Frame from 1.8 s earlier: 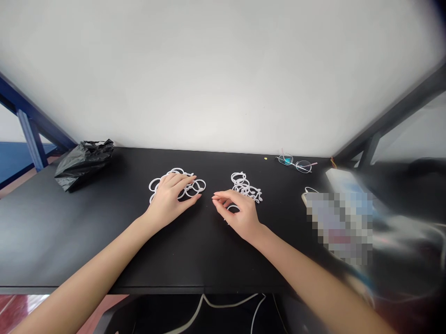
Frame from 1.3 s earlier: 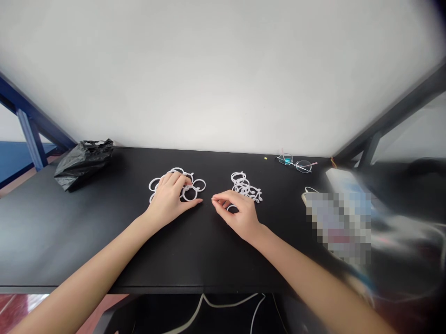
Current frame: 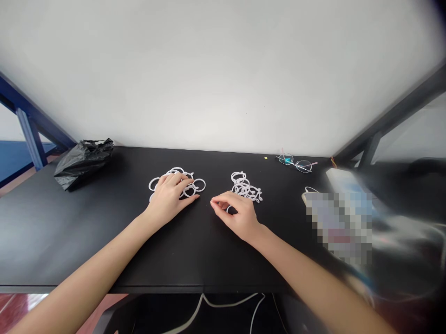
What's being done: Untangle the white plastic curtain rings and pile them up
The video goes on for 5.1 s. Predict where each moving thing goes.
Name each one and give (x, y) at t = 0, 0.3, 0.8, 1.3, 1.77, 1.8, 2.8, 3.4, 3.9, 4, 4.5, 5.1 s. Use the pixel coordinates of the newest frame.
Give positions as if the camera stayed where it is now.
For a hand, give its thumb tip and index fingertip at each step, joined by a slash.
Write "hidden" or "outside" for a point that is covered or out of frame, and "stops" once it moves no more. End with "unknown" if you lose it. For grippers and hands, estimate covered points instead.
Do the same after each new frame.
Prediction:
white plastic curtain ring: hidden hidden hidden hidden hidden hidden (237, 178) (237, 178) (237, 178) (237, 178) (233, 183) (232, 185)
left hand: (196, 193)/(195, 182) (195, 193)/(195, 186) (197, 195)/(195, 187) (197, 196)/(194, 188) (197, 194)/(195, 188) (197, 194)/(195, 188) (199, 193)/(198, 192) stops
right hand: (216, 203)/(211, 205) (216, 203)/(211, 205) (215, 203)/(211, 205) (216, 200)/(213, 203) (220, 200)/(217, 201) (220, 201)/(217, 201) (229, 198)/(216, 200) (227, 195)/(218, 196) (225, 195)/(217, 197) (225, 193)/(220, 190) (227, 193)/(221, 190) (232, 189)/(221, 189)

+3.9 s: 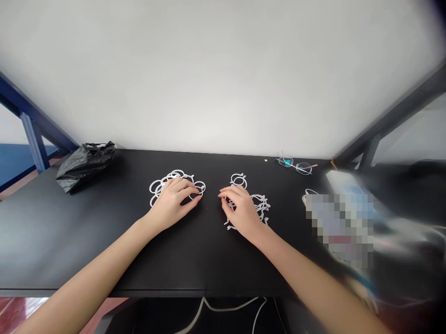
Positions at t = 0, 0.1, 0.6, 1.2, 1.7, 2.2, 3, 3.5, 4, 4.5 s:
white plastic curtain ring: hidden hidden (231, 198) (231, 196) (216, 203) (212, 205) (206, 208) (204, 211) (201, 207) (198, 206)
white plastic curtain ring: (238, 180) (237, 181) (233, 186) (232, 188) stops
left hand: (198, 195)/(199, 195) (198, 195)/(199, 195) (198, 196)/(199, 195) (198, 196)/(199, 196) (206, 205)/(212, 193) (209, 206)/(209, 205) (211, 210)/(207, 209) (211, 214)/(215, 205) (209, 209)/(211, 206) (207, 206)/(206, 208)
right hand: (226, 197)/(217, 199) (226, 195)/(221, 193) (227, 196)/(221, 192) (233, 191)/(222, 192) (221, 199)/(214, 200) (220, 200)/(215, 202) (211, 208)/(209, 210) (212, 210)/(207, 211) (216, 205)/(211, 209) (215, 207)/(205, 207)

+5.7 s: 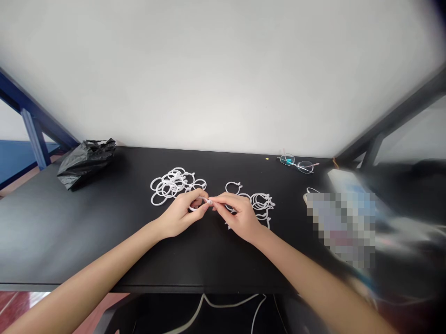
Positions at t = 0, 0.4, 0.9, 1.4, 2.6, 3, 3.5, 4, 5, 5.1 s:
white plastic curtain ring: (199, 203) (199, 199) (193, 193) (194, 193) hidden hidden hidden hidden hidden hidden
white plastic curtain ring: (233, 188) (233, 188) (229, 189) (220, 189) (208, 198) (202, 199) (202, 200) (199, 203) (198, 201) (196, 200)
left hand: (207, 204)/(207, 207) (209, 205)/(205, 194) (198, 195)/(199, 182) (202, 196)/(201, 180) (207, 204)/(202, 206) (208, 202)/(205, 200) (209, 206)/(206, 198) (208, 205)/(205, 202) (210, 208)/(205, 196) (209, 206)/(205, 193)
right hand: (215, 203)/(206, 204) (220, 198)/(214, 195) (225, 198)/(221, 196) (221, 201)/(216, 205) (212, 208)/(210, 196) (218, 202)/(210, 202) (217, 202)/(211, 200) (214, 207)/(206, 205) (220, 200)/(213, 200) (223, 196)/(219, 200)

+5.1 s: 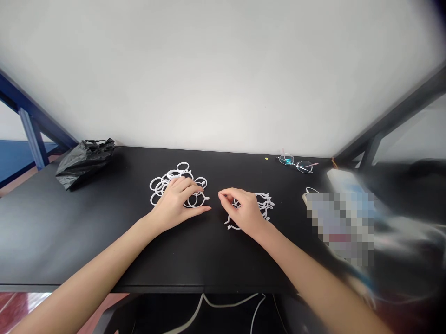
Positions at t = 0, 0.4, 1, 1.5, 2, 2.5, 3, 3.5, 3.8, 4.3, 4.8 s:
white plastic curtain ring: hidden hidden (224, 193) (228, 196) (223, 197) (217, 202) (208, 194) (204, 197) (201, 203) (197, 202) (197, 201)
left hand: (207, 206)/(203, 193) (205, 205)/(204, 190) (204, 204)/(203, 190) (205, 204)/(204, 191) (206, 203)/(206, 192) (209, 205)/(207, 209) (204, 192)/(203, 201) (207, 202)/(209, 189) (210, 210)/(210, 199) (208, 203)/(205, 204) (205, 199)/(203, 202)
right hand: (222, 195)/(217, 200) (221, 198)/(218, 204) (218, 201)/(213, 198) (226, 199)/(220, 198) (225, 192)/(221, 194) (217, 201)/(213, 203) (216, 204)/(213, 193) (217, 203)/(212, 200) (214, 206)/(209, 208) (212, 209)/(204, 206) (212, 207)/(203, 203)

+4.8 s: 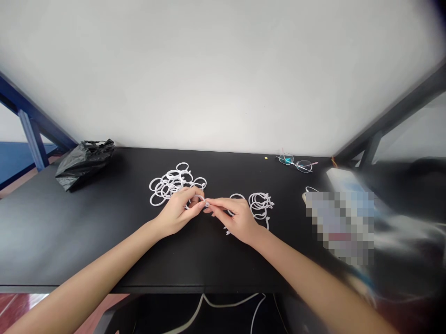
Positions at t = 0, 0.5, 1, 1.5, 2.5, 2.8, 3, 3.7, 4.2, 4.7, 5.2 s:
white plastic curtain ring: hidden hidden hidden (225, 221) (219, 200) (218, 191) (216, 193) (211, 204) (204, 199) (200, 200) (196, 202)
left hand: (204, 199)/(203, 203) (205, 200)/(203, 204) (208, 208)/(203, 197) (205, 206)/(204, 197) (204, 199)/(207, 192) (206, 202)/(209, 194) (208, 205)/(210, 191) (211, 213)/(214, 196) (205, 204)/(212, 192) (205, 204)/(210, 189) (206, 204)/(206, 203)
right hand: (212, 207)/(203, 204) (212, 207)/(202, 207) (211, 210)/(215, 220) (205, 222)/(213, 224) (214, 204)/(212, 211) (216, 202)/(212, 201) (219, 201)/(212, 203) (217, 202)/(214, 206) (217, 200)/(215, 199) (215, 203)/(209, 201) (212, 207)/(203, 206)

